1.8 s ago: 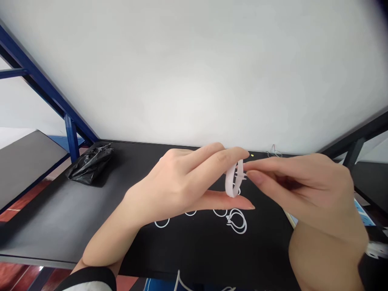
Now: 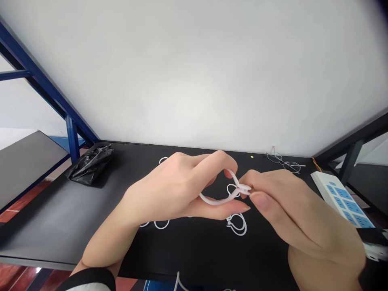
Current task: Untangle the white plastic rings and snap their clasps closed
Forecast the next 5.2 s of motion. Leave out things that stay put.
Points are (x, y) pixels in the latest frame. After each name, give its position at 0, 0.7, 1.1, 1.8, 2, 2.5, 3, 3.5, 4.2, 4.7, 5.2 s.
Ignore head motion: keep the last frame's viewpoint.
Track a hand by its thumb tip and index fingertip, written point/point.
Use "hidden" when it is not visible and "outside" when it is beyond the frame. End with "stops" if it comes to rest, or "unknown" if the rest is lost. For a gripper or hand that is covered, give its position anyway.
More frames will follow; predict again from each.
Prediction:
white plastic clasp ring: (219, 186) (215, 188) (215, 189) (216, 193) (216, 193) (213, 186) (216, 187) (216, 185) (216, 145) hidden hidden
left hand: (251, 206)/(225, 179) (247, 215)/(227, 186) (245, 212)/(227, 189) (245, 216)/(227, 194) (242, 213)/(227, 193) (245, 217)/(226, 184) (246, 225)/(229, 182) (240, 205)/(224, 183) (211, 161)/(201, 142) (212, 162)/(207, 144) (212, 164)/(207, 148)
right hand: (247, 194)/(249, 208) (242, 197)/(245, 211) (243, 197)/(238, 205) (254, 205)/(237, 208) (251, 203)/(236, 208) (236, 202)/(237, 202) (236, 196)/(240, 201) (246, 188)/(242, 196) (226, 150)/(225, 152) (181, 186)/(180, 180) (221, 206)/(219, 200)

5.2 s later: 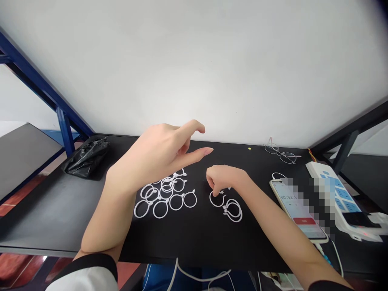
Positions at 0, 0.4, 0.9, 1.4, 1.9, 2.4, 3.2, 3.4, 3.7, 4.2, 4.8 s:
white plastic clasp ring: (216, 198) (209, 154) (229, 163) (230, 168) (216, 162) (214, 167) (212, 169) stops
left hand: (208, 152)/(204, 136) (213, 159)/(206, 142) (233, 177)/(233, 156) (239, 198)/(240, 159) (223, 179)/(222, 156) (225, 177)/(226, 160) (225, 175)/(221, 165) (224, 175)/(222, 166) (223, 174)/(220, 168) stops
right hand: (218, 195)/(216, 189) (211, 150)/(209, 152) (230, 150)/(230, 153) (225, 176)/(219, 173) (238, 165)/(231, 167) (240, 169)/(234, 169) (250, 169)/(232, 174) (251, 171)/(231, 174) (244, 175)/(227, 175) (248, 172)/(231, 179) (249, 171)/(231, 175)

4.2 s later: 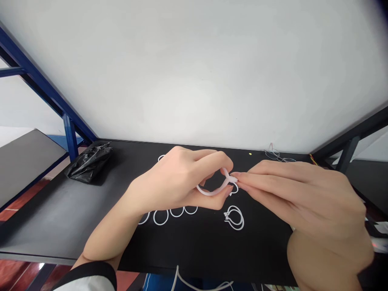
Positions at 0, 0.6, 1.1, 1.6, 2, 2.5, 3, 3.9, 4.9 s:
white plastic clasp ring: (232, 188) (232, 188) (232, 188) (232, 188) (232, 188) (232, 188) (232, 188) hidden (225, 173)
left hand: (224, 182)/(221, 179) (224, 182)/(221, 178) (225, 184)/(221, 177) (229, 190)/(225, 177) (232, 191)/(227, 178) (233, 189)/(227, 182) (244, 202)/(227, 171) (223, 167)/(209, 152) (241, 200)/(229, 162)
right hand: (248, 181)/(231, 188) (249, 180)/(231, 184) (252, 181)/(234, 183) (248, 179)/(236, 181) (246, 181)/(235, 184) (244, 180)/(234, 186) (241, 180)/(238, 185) (197, 180)/(197, 182) (218, 165)/(228, 158)

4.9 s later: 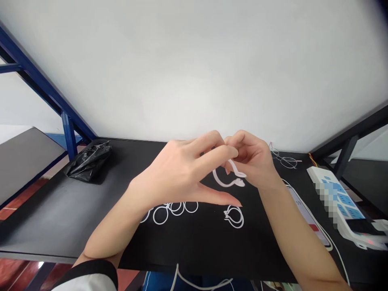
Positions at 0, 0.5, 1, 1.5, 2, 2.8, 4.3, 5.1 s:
white plastic clasp ring: (227, 171) (228, 171) (222, 166) (223, 169) (217, 176) (218, 178) stops
left hand: (243, 198)/(231, 160) (233, 177)/(235, 162) (228, 174)/(229, 158) (232, 180)/(233, 157) (251, 204)/(230, 173) (241, 184)/(226, 175) (237, 182)/(226, 179) (249, 213)/(229, 169)
right hand: (220, 163)/(230, 156) (225, 165)/(237, 153) (248, 181)/(252, 172) (244, 175)/(246, 178) (236, 179)/(235, 184) (241, 184)/(247, 189) (248, 180)/(240, 184) (239, 178)/(238, 181)

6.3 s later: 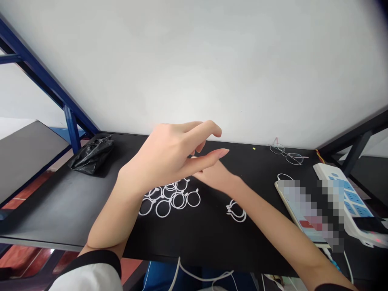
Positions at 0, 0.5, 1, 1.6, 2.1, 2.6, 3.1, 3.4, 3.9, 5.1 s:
white plastic clasp ring: (237, 213) (237, 213) (214, 178) (216, 146) (233, 147) (227, 152) (222, 153) (218, 154) (217, 156) (213, 166)
white plastic clasp ring: (236, 209) (236, 210) (214, 180) (209, 176) stops
left hand: (223, 152)/(217, 143) (225, 156)/(219, 146) (226, 157)/(218, 147) (222, 151)/(216, 141) (247, 178)/(238, 141) (240, 167)/(232, 147) (243, 170)/(223, 153) (257, 181)/(220, 155) (267, 216)/(232, 152) (228, 168)/(224, 169)
right hand: (196, 170)/(200, 173) (240, 205)/(231, 195) (220, 174)/(217, 175) (218, 157)/(229, 160) (225, 172)/(232, 177) (255, 170)/(255, 169) (245, 162)/(242, 165) (240, 163)/(233, 161) (240, 162)/(232, 163) (238, 175)/(254, 193)

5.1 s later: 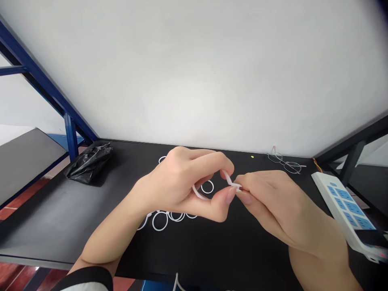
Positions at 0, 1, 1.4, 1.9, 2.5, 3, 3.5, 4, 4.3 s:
white plastic clasp ring: (212, 184) (212, 180) (214, 188) (215, 188) (216, 187) (183, 172) hidden hidden hidden
left hand: (227, 185)/(222, 185) (257, 221)/(226, 183) (267, 249)/(232, 187) (268, 241)/(232, 190) (265, 230)/(231, 190) (220, 154)/(206, 132) (226, 159)/(209, 141) (219, 151)/(208, 143) (221, 152)/(211, 142)
right hand: (236, 191)/(252, 210) (235, 205)/(244, 203) (238, 200)/(238, 192) (239, 189)/(240, 195) (240, 191)/(237, 196) (194, 175)/(195, 175) (187, 170)/(189, 168) (211, 181)/(208, 180) (211, 177)/(210, 178)

